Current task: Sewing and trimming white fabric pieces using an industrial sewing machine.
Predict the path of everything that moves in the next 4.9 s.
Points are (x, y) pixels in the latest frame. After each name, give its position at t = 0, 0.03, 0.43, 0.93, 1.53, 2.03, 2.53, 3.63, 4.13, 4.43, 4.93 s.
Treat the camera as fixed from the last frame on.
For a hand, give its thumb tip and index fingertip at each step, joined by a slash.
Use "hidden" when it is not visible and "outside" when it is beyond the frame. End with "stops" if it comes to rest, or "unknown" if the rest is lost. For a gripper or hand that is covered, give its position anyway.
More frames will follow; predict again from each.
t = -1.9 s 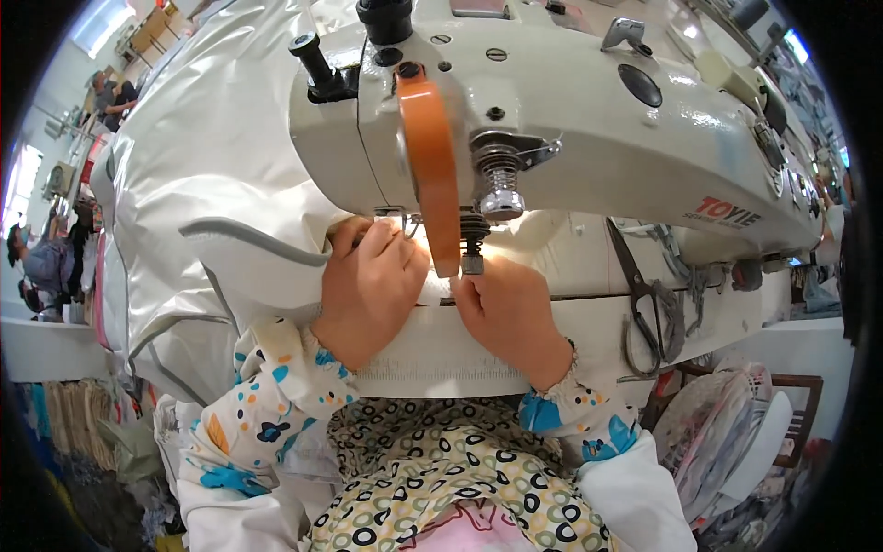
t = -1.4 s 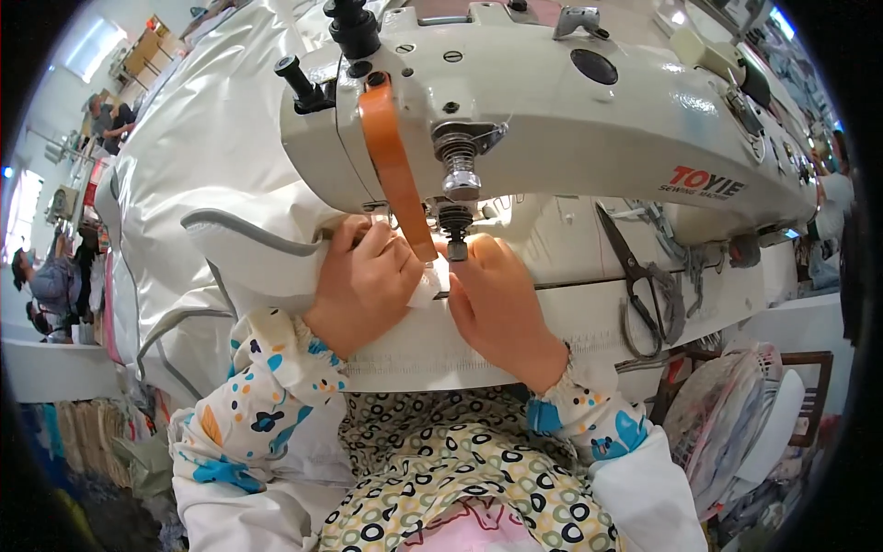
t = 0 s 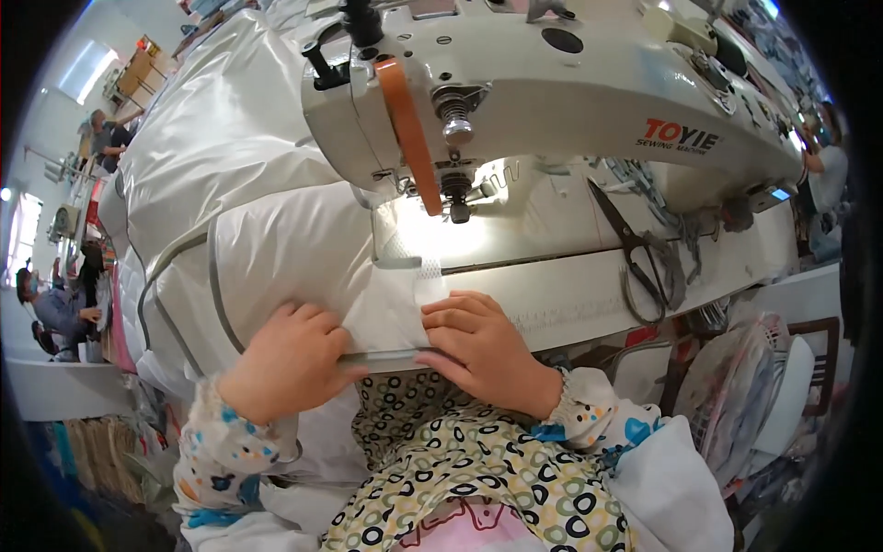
white fabric cover with gray trim: (241, 207) (241, 210) (236, 209) (234, 191) (232, 192) (235, 198) (234, 196) stops
left hand: (342, 350)/(334, 345) (351, 350)/(340, 347) (415, 297)/(400, 239) (376, 253)/(381, 245) (399, 268)/(406, 260) (410, 275)/(423, 259) (412, 267)/(419, 252) (401, 245)/(402, 242) (418, 278)/(423, 268) (407, 256)/(414, 246) (413, 257)/(419, 251)
right hand: (423, 368)/(431, 340) (424, 366)/(431, 341) (440, 342)/(434, 331) (423, 272)/(419, 264) (457, 279)/(441, 266) (459, 266)/(446, 255) (453, 265)/(436, 248) (390, 329)/(375, 317) (421, 371)/(410, 363) (462, 267)/(457, 261) (457, 263)/(456, 258)

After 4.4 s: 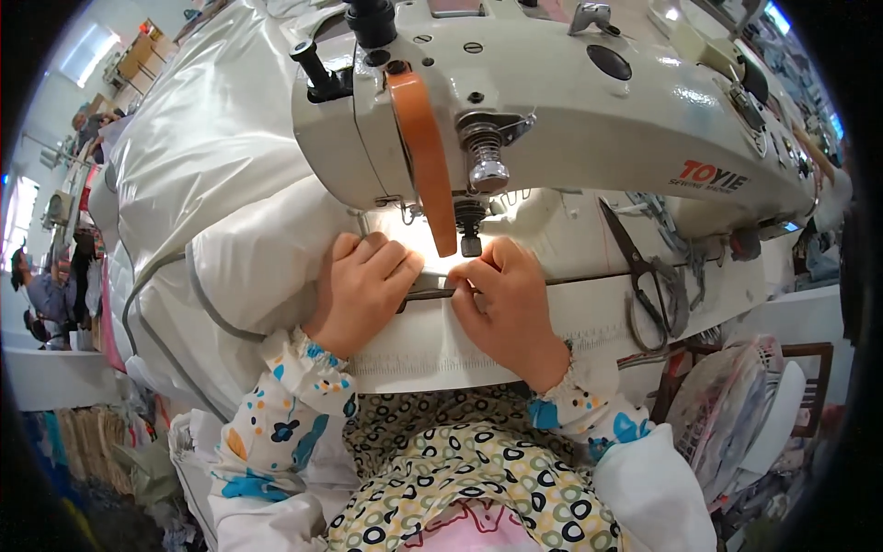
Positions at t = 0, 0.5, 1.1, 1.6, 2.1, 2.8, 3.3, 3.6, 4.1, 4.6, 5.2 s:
white fabric cover with gray trim: (218, 200) (220, 197) (220, 198) (222, 198) (218, 200) (202, 242) (202, 233) (198, 228) (207, 195) stops
left hand: (406, 272)/(415, 262) (412, 272)/(419, 266) (399, 275)/(412, 261) (408, 241)/(405, 229) (403, 234)/(404, 231) (396, 185)/(396, 189) (377, 140)/(379, 142) (358, 122)/(359, 123) (386, 156)/(410, 137) (397, 183)/(410, 182) (392, 179)/(394, 174)
right hand: (464, 286)/(460, 281) (459, 281)/(459, 276) (461, 281)/(438, 259) (486, 244)/(491, 238) (528, 234)/(532, 236) (557, 212)/(560, 210) (557, 216)/(577, 196) (558, 223)/(561, 204) (557, 221)/(542, 217) (537, 224)/(524, 231) (518, 215)/(509, 208)

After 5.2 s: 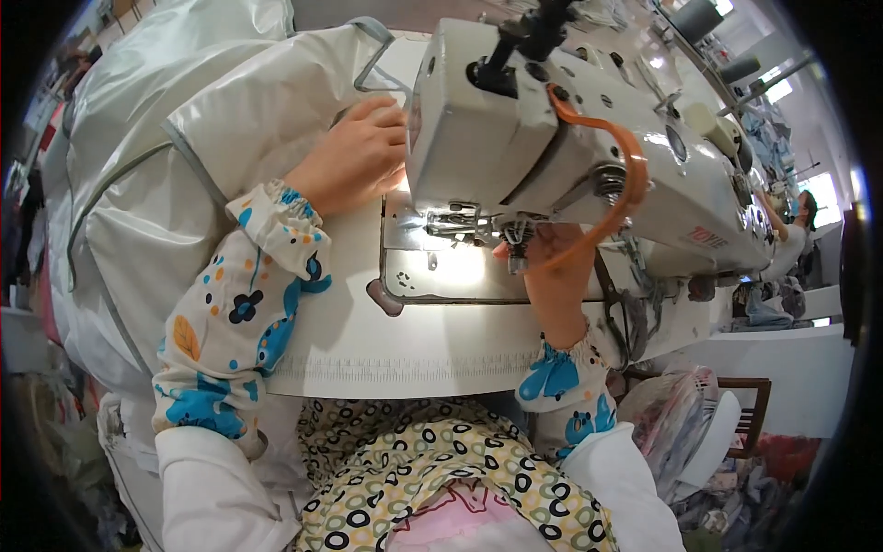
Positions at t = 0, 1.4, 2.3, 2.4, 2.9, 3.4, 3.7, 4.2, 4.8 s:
white fabric cover with gray trim: (193, 138) (189, 118) (169, 188) (168, 187) (141, 169) (123, 228) (136, 239) (209, 249) (208, 271)
large black scissors: (617, 297) (418, 271) (612, 294) (613, 289) (597, 285) stops
left hand: (403, 173)/(406, 168) (324, 175)/(313, 175) (324, 153)/(321, 139) (328, 152)/(323, 141) (245, 187)/(225, 132) (86, 431)/(64, 411) (150, 188)/(143, 142) (395, 375)/(392, 357) (382, 355)/(373, 336)
right hand: (522, 233)/(515, 225) (458, 250)/(392, 328) (612, 325)/(625, 304) (613, 319)/(626, 300) (530, 332)/(534, 313) (265, 289)/(235, 239) (330, 408)/(289, 364) (436, 385)/(415, 307) (426, 366)/(407, 347)

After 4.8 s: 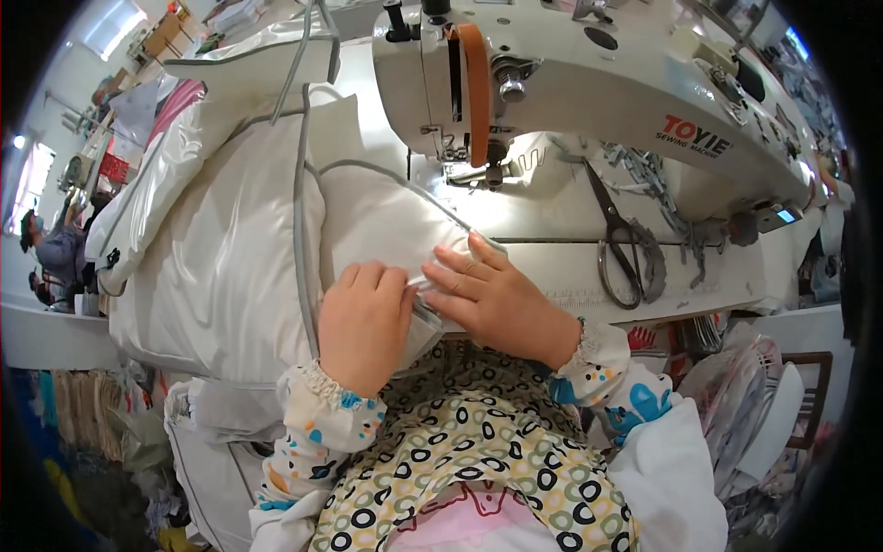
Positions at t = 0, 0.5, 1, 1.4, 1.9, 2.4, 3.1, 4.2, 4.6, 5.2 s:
white fabric cover with gray trim: (262, 228) (227, 206) (238, 179) (243, 180) (242, 184) (244, 178) (241, 182) (237, 165) (216, 177) (205, 196)
left hand: (409, 297)/(400, 280) (301, 295)/(312, 268) (427, 199)/(415, 196) (433, 189)/(422, 191) (431, 184)/(422, 187) (427, 175)/(422, 175) (423, 179)/(421, 179) (415, 246)/(433, 212) (414, 256)/(432, 239) (452, 243)/(453, 230)
right hand: (454, 313)/(433, 291) (337, 369)/(317, 300) (444, 227)/(453, 217) (449, 234)/(448, 197) (447, 229)/(450, 200) (454, 225)/(454, 207) (521, 152)/(519, 152) (453, 259)/(451, 249) (466, 259)/(465, 249) (483, 243)/(478, 233)

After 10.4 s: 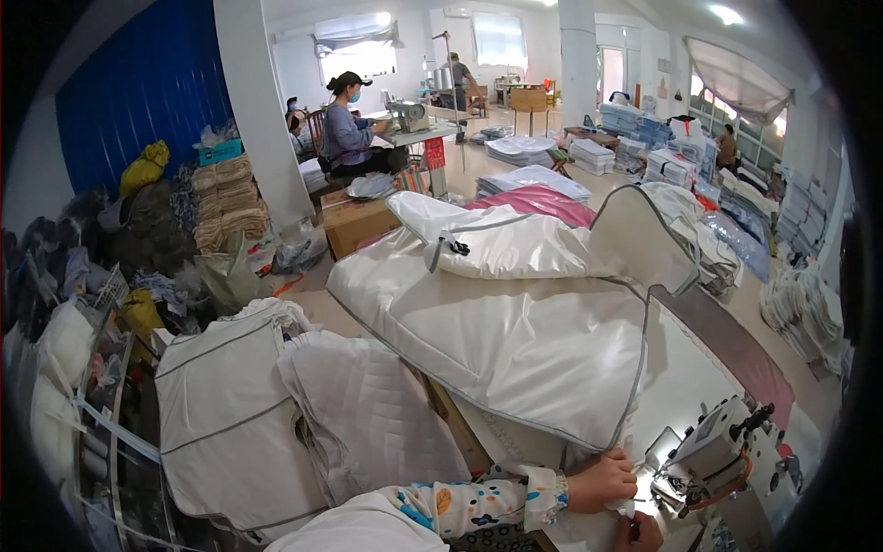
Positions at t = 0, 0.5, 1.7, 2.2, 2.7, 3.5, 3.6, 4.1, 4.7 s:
white fabric cover with gray trim: (520, 317) (519, 319) (518, 316) (518, 316) (518, 319) (519, 313) (519, 315) (572, 339) (594, 368)
left hand: (610, 504)/(621, 498) (613, 502)/(622, 497) (605, 516)/(617, 505) (604, 513)/(609, 506) (604, 510)/(611, 503) (602, 510)/(608, 502) (603, 510)/(609, 502) (581, 507)/(606, 504) (611, 489)/(622, 495)
right hand: (627, 517)/(634, 515) (627, 519)/(634, 514) (632, 512)/(617, 521) (625, 514)/(615, 522) (627, 511)/(614, 525) (639, 512)/(620, 520) (649, 508)/(629, 515) (626, 518)/(609, 525) (639, 502)/(623, 512)

